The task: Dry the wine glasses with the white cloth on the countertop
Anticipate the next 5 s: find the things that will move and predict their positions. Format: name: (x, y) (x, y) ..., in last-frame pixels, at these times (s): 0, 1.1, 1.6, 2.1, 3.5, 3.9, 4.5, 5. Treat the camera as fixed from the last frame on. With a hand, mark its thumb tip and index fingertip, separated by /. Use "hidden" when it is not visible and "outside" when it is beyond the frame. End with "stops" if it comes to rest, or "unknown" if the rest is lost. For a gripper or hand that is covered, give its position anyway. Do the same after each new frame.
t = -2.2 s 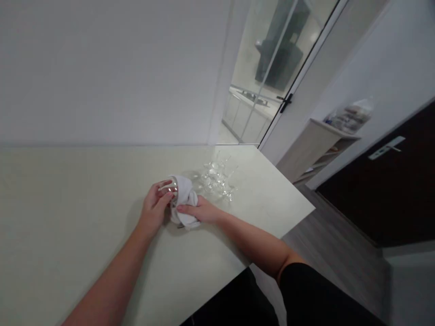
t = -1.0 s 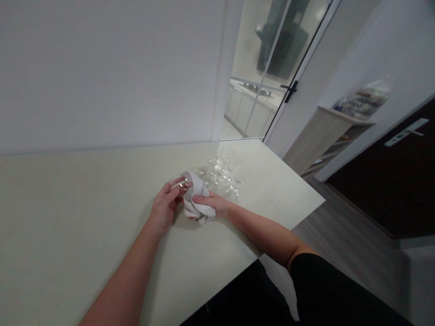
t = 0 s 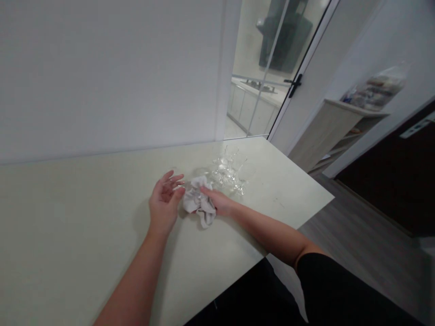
white cloth: (200, 201) (181, 216) (191, 216) (203, 217) (194, 191) (184, 198) stops
clear wine glass: (175, 186) (229, 180) (230, 184) stops
left hand: (185, 189)/(174, 173) (237, 187)/(225, 174) (233, 190)/(220, 180) (211, 190)/(201, 179) (193, 205)/(198, 201) (219, 216)/(216, 195) (207, 203)/(204, 196) (207, 202)/(202, 200)
right hand: (198, 188)/(192, 196) (168, 220)/(163, 215) unknown

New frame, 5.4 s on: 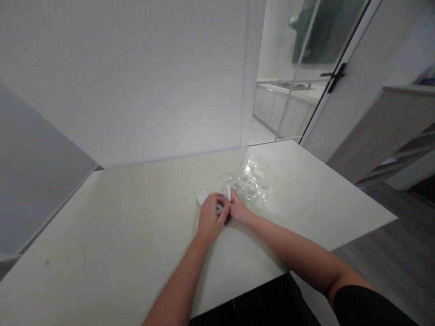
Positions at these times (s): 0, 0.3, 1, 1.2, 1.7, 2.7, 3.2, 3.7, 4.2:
white cloth: (211, 199) (219, 202) (219, 224) (218, 224) (206, 243) (205, 243) (206, 246) (190, 229) (214, 250)
bunch of clear wine glasses: (249, 180) (249, 180) (250, 182) (248, 181) (215, 187) (176, 191) (152, 193) stops
bunch of clear wine glasses: hidden hidden hidden hidden (259, 179) (259, 179) (259, 179) (255, 173) (250, 176)
left hand: (227, 206)/(225, 204) (231, 200)/(228, 193) (251, 175)/(256, 170) (249, 174)/(252, 173) (215, 177)/(214, 174) unknown
right hand: (220, 201)/(221, 196) (215, 209)/(215, 203) (215, 209)/(210, 198) (215, 211)/(208, 201) (214, 233)/(210, 228) (213, 233)/(211, 228) (212, 232)/(208, 226) (215, 232)/(205, 224) (212, 229)/(202, 221)

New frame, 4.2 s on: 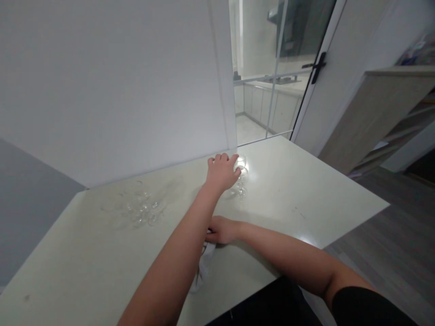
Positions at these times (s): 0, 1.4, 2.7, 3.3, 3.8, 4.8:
white cloth: (204, 263) (198, 262) (199, 260) (215, 231) (208, 233) (210, 233)
bunch of clear wine glasses: (236, 179) (126, 255) (112, 242) stops
left hand: (239, 169)/(237, 158) (114, 245)/(105, 250) (111, 218)/(91, 215) (206, 206)/(204, 202) (193, 207)/(192, 208) (212, 210)/(212, 210)
right hand: (201, 241)/(190, 233) (205, 246)/(204, 243) (203, 243)/(204, 239) (217, 199)/(217, 196) (208, 214)/(203, 210) (213, 210)/(210, 207)

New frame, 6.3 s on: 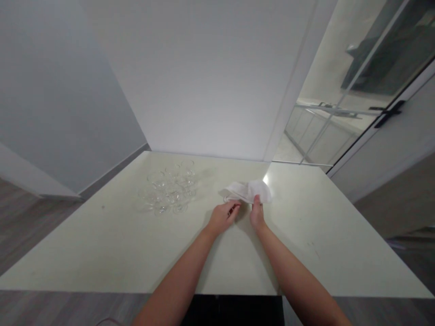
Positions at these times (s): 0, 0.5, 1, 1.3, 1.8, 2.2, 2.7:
white cloth: (247, 192) (237, 199) (237, 198) (237, 199) (240, 197) (236, 207) (240, 205)
clear wine glass: (177, 199) (174, 196) (171, 194) (174, 194) (188, 192) (223, 205) (228, 216)
left hand: (238, 209)/(242, 207) (203, 196)/(192, 193) (185, 191)/(161, 188) (187, 192)/(164, 187) (200, 192)/(180, 186) (229, 207)/(222, 191) (234, 214)/(236, 195)
right hand: (255, 196)/(246, 193) (241, 199)/(234, 194) (242, 200)/(237, 194) (242, 199)/(236, 195) (247, 200)/(241, 194) (235, 230)/(231, 203) (237, 206)/(238, 197)

